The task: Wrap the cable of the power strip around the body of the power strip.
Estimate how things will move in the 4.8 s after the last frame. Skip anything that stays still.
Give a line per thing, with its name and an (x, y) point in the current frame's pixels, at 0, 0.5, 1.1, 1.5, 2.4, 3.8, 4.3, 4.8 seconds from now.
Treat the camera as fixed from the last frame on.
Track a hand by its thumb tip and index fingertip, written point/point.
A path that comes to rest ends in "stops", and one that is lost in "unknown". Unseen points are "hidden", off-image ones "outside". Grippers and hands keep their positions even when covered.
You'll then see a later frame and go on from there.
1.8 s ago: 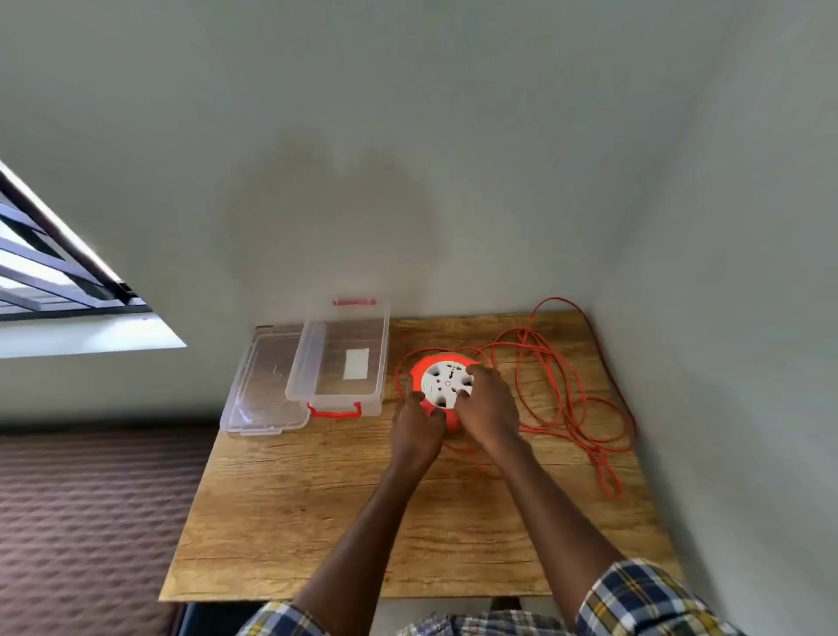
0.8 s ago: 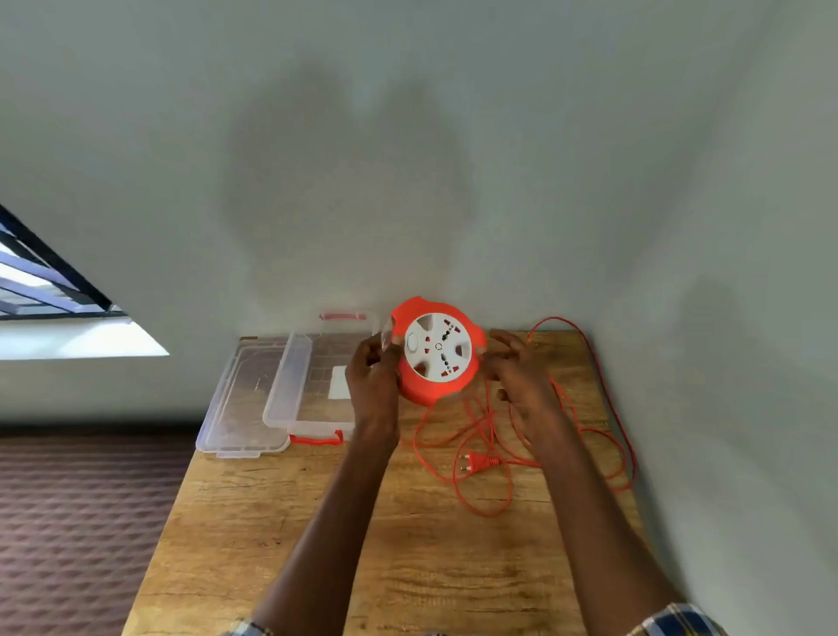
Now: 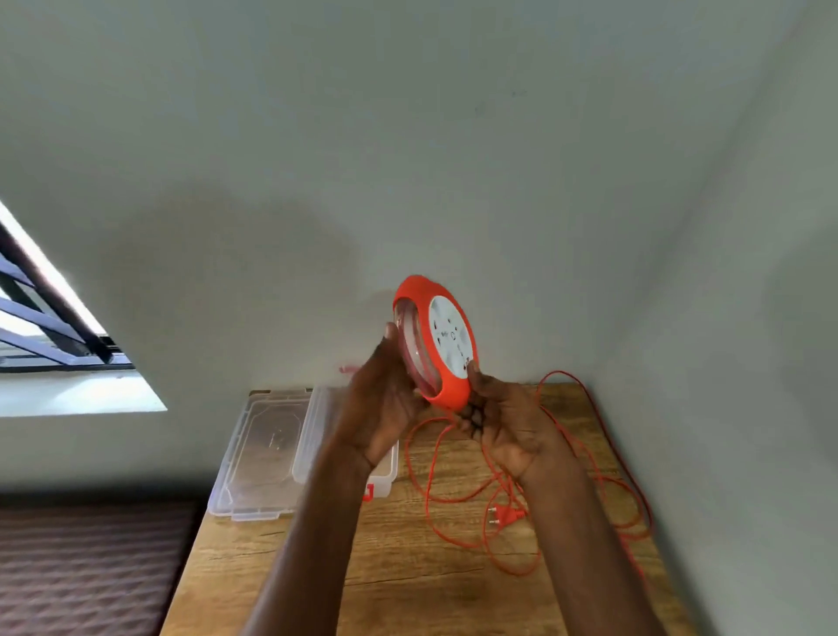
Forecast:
orange and white power strip reel with cable: (436, 341) (428, 376) (451, 346) (471, 349) (470, 356) (470, 355) (471, 357) (466, 351)
left hand: (409, 328)/(431, 328) (372, 333)/(448, 333) (409, 312)/(450, 313) (442, 312)/(479, 319) (440, 315)/(479, 324) (439, 313)/(482, 322) (438, 315)/(479, 325) (431, 309)/(482, 318)
right hand: (463, 371)/(450, 380) (463, 389)/(463, 382) (457, 369)/(452, 314) (476, 325)/(494, 328) (476, 336)/(494, 334) (478, 339)/(494, 322) (475, 372)/(472, 331) (489, 370)/(469, 340)

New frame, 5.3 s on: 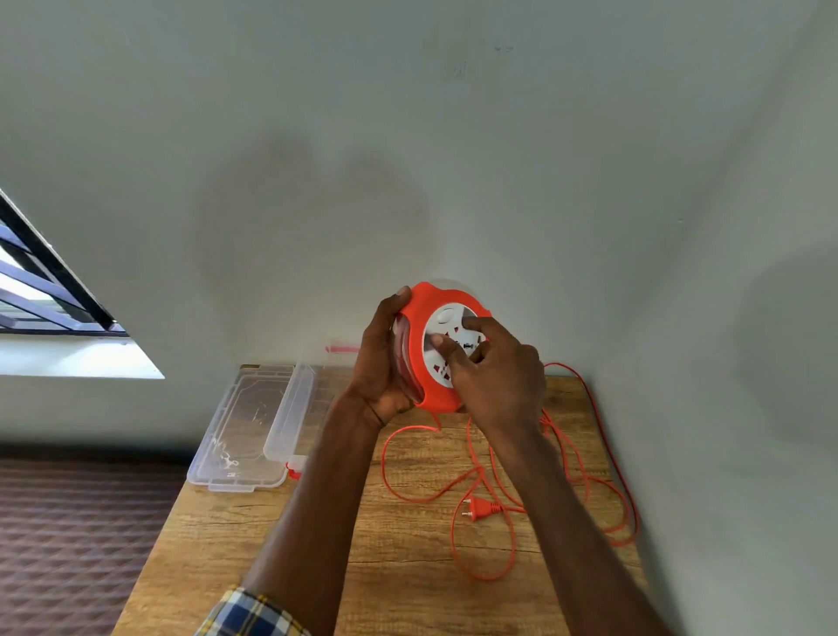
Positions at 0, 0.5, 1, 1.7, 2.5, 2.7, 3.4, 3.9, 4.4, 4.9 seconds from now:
right hand: (436, 330)/(467, 314) (461, 369)/(431, 337) (437, 351)/(454, 308) (475, 358)/(443, 325) (451, 327)/(472, 339) (445, 345)/(451, 313) (452, 328)/(463, 344) (434, 369)/(433, 315) (451, 341)/(465, 316) (430, 360)/(451, 315)

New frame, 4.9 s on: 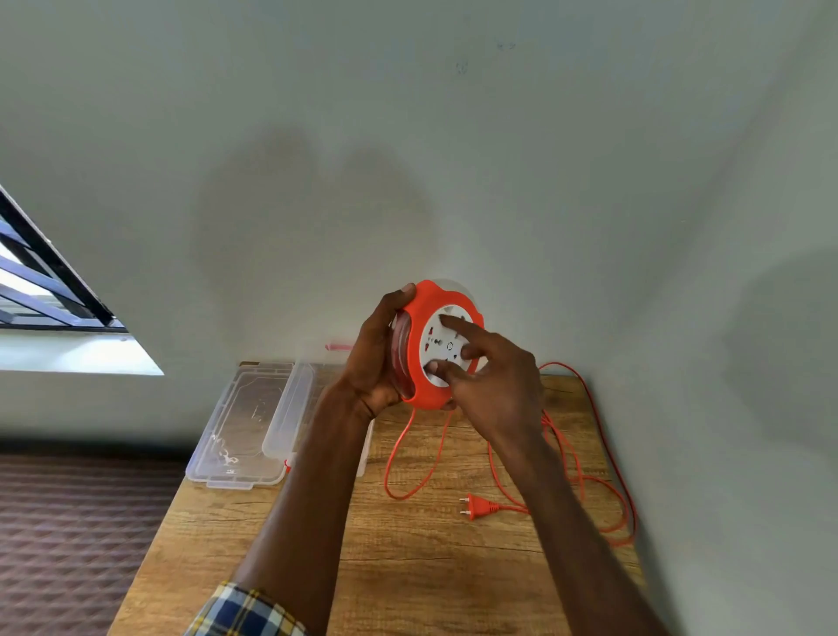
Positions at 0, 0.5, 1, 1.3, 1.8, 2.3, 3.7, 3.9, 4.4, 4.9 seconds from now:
right hand: (430, 359)/(451, 314) (457, 364)/(449, 311) (455, 365)/(435, 319) (445, 329)/(475, 311) (458, 367)/(432, 325) (442, 344)/(475, 305) (426, 347)/(459, 307) (434, 342)/(452, 311) (458, 372)/(420, 343) (424, 356)/(451, 310)

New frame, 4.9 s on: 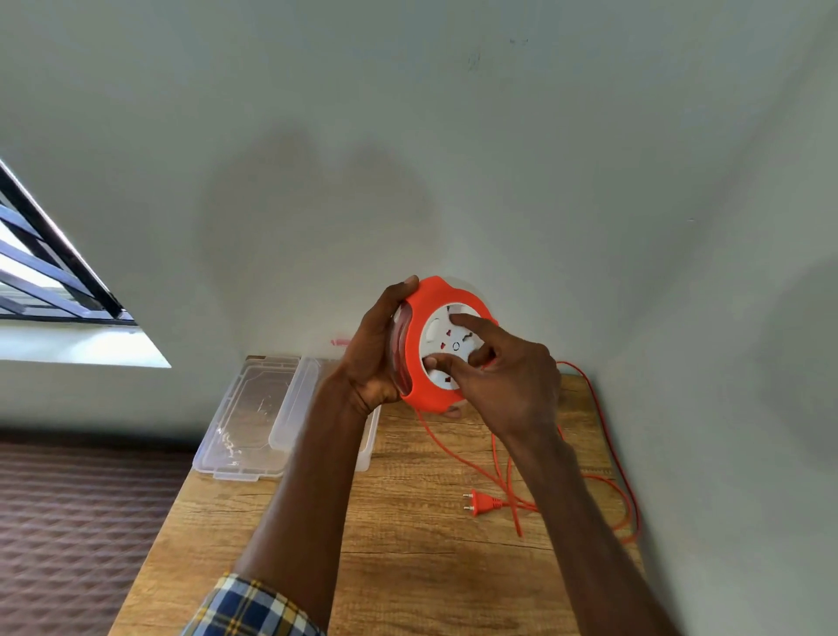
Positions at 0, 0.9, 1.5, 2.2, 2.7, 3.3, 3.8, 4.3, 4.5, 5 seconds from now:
right hand: (432, 351)/(460, 305) (453, 370)/(439, 325) (476, 357)/(446, 336) (445, 335)/(469, 306) (466, 370)/(433, 336) (445, 335)/(478, 324) (471, 367)/(439, 332) (449, 363)/(452, 311) (448, 333)/(478, 308) (469, 366)/(440, 332)

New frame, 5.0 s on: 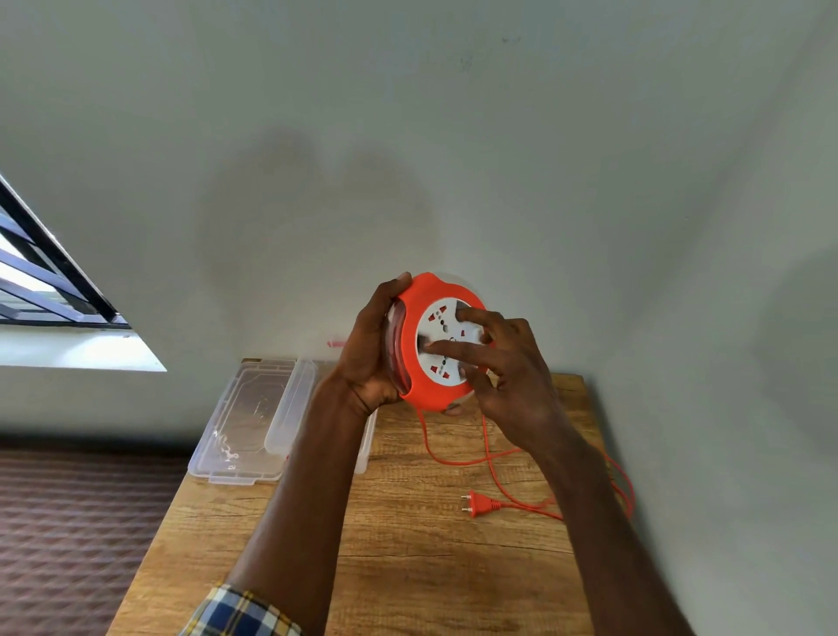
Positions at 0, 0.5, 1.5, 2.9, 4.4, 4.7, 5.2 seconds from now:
left hand: (408, 285)/(458, 308) (428, 278)/(473, 304) (427, 280)/(478, 301) (415, 277)/(463, 300) (425, 280)/(468, 305) (416, 280)/(468, 305) (423, 274)/(471, 300)
right hand: (465, 366)/(436, 332) (443, 335)/(475, 301) (458, 328)/(483, 304) (476, 357)/(446, 322) (443, 331)/(477, 310) (469, 358)/(449, 324) (442, 343)/(469, 299)

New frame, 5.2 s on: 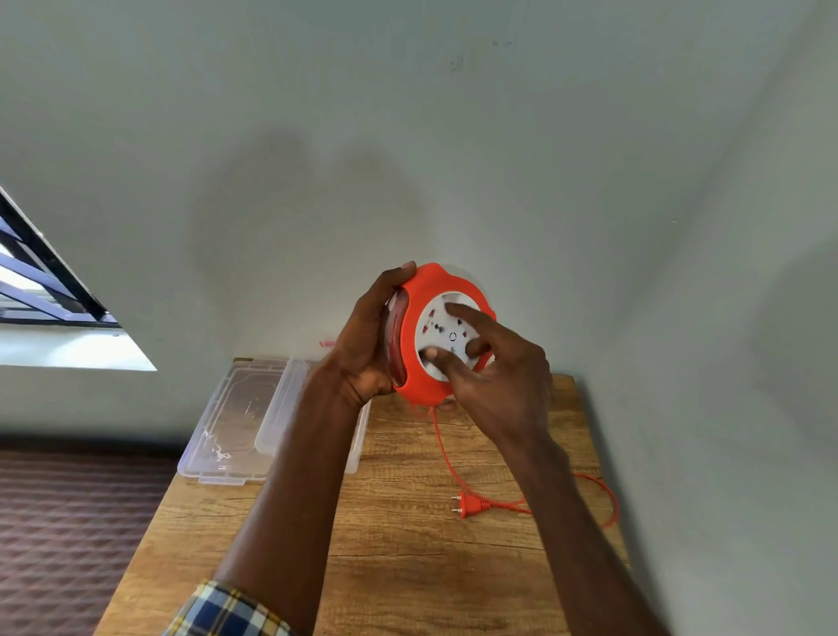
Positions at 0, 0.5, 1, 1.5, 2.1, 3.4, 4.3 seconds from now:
right hand: (431, 343)/(459, 300) (451, 365)/(431, 327) (434, 327)/(470, 304) (452, 366)/(427, 326) (441, 324)/(477, 311) (453, 361)/(450, 312) (458, 348)/(451, 312)

